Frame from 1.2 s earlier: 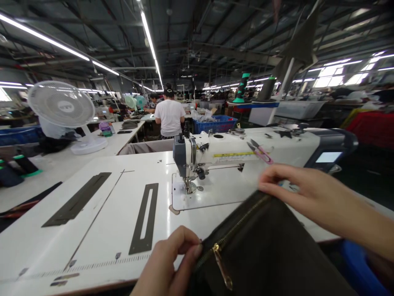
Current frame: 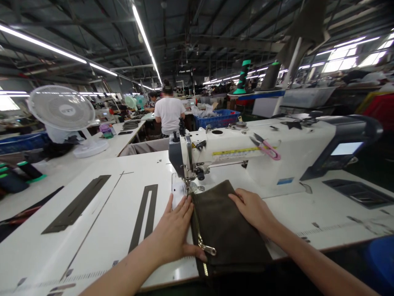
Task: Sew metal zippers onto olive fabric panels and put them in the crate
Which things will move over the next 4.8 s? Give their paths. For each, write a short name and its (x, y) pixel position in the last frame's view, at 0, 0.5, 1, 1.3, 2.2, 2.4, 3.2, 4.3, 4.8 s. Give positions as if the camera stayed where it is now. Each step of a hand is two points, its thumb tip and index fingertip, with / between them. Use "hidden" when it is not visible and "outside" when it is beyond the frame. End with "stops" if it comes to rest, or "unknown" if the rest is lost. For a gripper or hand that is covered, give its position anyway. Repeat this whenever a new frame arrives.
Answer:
olive fabric panel with metal zipper: (225, 229) (230, 220) (226, 221) (225, 223) (226, 221) (227, 219) (228, 223) (230, 213) (230, 214)
olive slotted zipper facing strip: (144, 217) (144, 217) (144, 217) (147, 221) (166, 241) (163, 246) (172, 230) (185, 228) (182, 228)
left hand: (210, 263)/(197, 204) (212, 260)/(199, 201) outside/(223, 289) (156, 282)/(151, 233) (138, 290)/(166, 241) outside/(165, 245) (162, 213)/(174, 208) (187, 214)/(197, 202) (185, 215)/(196, 205)
right hand: (230, 195)/(234, 204) (208, 211)/(199, 197) (210, 214)/(201, 201) (204, 219)/(198, 202) (202, 215)/(194, 200) (202, 216)/(195, 200) (199, 218)/(192, 202) (194, 216)/(189, 196) (195, 216)/(193, 194)

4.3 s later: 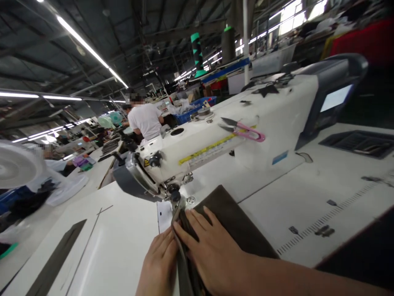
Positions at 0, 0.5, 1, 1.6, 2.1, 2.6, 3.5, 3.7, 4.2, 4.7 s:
olive fabric panel with metal zipper: (229, 229) (230, 228) (232, 236) (219, 217) (215, 212) (217, 212) (217, 215) (217, 214) (212, 211) (207, 216)
olive slotted zipper facing strip: (187, 259) (184, 258) (198, 263) (198, 241) (198, 237) (199, 237) (198, 240) (197, 236) (193, 227) (191, 223)
left hand: (177, 251)/(185, 230) (175, 252)/(186, 232) (177, 250)/(189, 235) (180, 232)/(185, 222) (178, 227)/(184, 220) (178, 227)/(184, 218) (178, 227)/(183, 219) (176, 225)/(182, 218) (174, 232)/(182, 222) (177, 244)/(184, 235)
right hand: (184, 253)/(174, 224) (187, 252)/(180, 219) (198, 252)/(181, 232) (192, 236)/(176, 220) (194, 232)/(176, 218) (193, 230)/(180, 217) (193, 230)/(178, 216) (189, 230)/(176, 215) (189, 245)/(176, 228) (195, 275)/(188, 270)

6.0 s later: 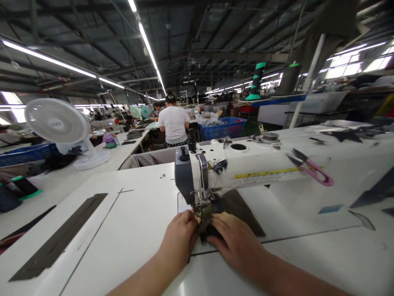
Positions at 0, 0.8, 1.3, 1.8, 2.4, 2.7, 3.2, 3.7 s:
olive fabric panel with metal zipper: (234, 210) (234, 212) (241, 210) (241, 219) (232, 215) (233, 211) (234, 212) (233, 204)
left hand: (197, 228)/(201, 226) (205, 244)/(210, 239) (205, 240)/(210, 239) (205, 242)/(209, 241) (198, 252)/(206, 246) (201, 245)/(206, 239) (203, 237)/(204, 240) (200, 220)/(200, 227)
right hand: (210, 231)/(205, 226) (209, 215)/(208, 219) (213, 210)/(212, 210) unknown

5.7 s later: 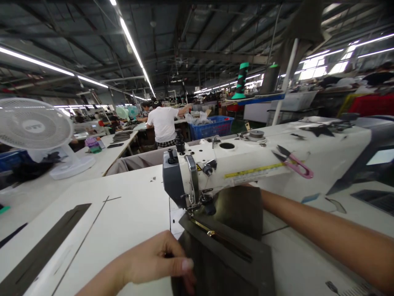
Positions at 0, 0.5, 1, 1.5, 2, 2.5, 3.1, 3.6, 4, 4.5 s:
olive fabric panel with metal zipper: (228, 238) (232, 230) (237, 242) (228, 234) (230, 231) (238, 232) (235, 229) (235, 225) (233, 225) (226, 234)
olive slotted zipper facing strip: (226, 243) (226, 218) (222, 218) (227, 210) (227, 211) (229, 210) (228, 207) (227, 205) (227, 205) (218, 207)
left hand: (194, 262)/(196, 285) (264, 280)/(272, 266) (189, 234)/(194, 226) (189, 229)/(195, 225) (187, 223)/(193, 223) (190, 229)/(196, 226) (192, 226)/(196, 224) (191, 223)/(193, 227) (190, 223)/(193, 227) (187, 225)/(192, 228)

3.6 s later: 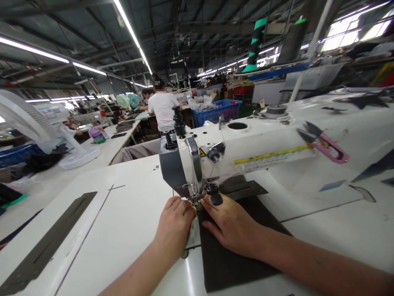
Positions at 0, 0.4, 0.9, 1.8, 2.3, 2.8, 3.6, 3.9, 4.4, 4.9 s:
olive fabric panel with metal zipper: (241, 214) (239, 213) (231, 223) (221, 286) (245, 265) (247, 266) (255, 250) (257, 261) (242, 247) (245, 239)
olive slotted zipper facing strip: (233, 193) (232, 193) (223, 195) (220, 236) (234, 228) (208, 267) (218, 262) (217, 264) (213, 272) (213, 266)
left hand: (194, 211)/(196, 215) (193, 212)/(196, 215) (189, 214)/(195, 216) (196, 238)/(204, 240) (199, 219)/(198, 225) (198, 293)/outside (202, 250)/(207, 238) (201, 251)/(205, 236) (194, 248)/(205, 222) (194, 243)/(205, 219)
right hand: (207, 221)/(201, 207) (207, 221)/(200, 206) (230, 203)/(223, 191) (265, 263)/(256, 261) outside/(179, 262) unknown

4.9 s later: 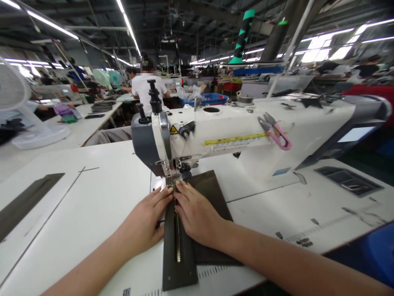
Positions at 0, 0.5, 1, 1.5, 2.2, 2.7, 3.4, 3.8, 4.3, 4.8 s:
olive fabric panel with metal zipper: (208, 212) (203, 211) (200, 212) (205, 213) (205, 205) (203, 192) (200, 189) (202, 187) (207, 187) (201, 192)
olive slotted zipper facing strip: (179, 234) (177, 229) (175, 230) (176, 227) (174, 219) (173, 205) (178, 205) (178, 202) (180, 201) (174, 205)
left hand: (164, 218)/(177, 197) (162, 218)/(176, 200) (162, 223)/(174, 214) (165, 224)/(175, 215) (167, 216)/(175, 211) (167, 202)/(174, 198) (166, 200)/(172, 198) (165, 201)/(173, 198) (166, 202)/(174, 197) (164, 215)/(176, 206)
right hand: (177, 206)/(171, 193) (176, 203)/(174, 195) (182, 225)/(167, 226) (181, 270)/(173, 239) (182, 245)/(172, 235) (179, 224)/(170, 216) (177, 185)/(182, 186) (179, 179)/(183, 181) (179, 176)/(184, 179) (177, 240)/(171, 211)

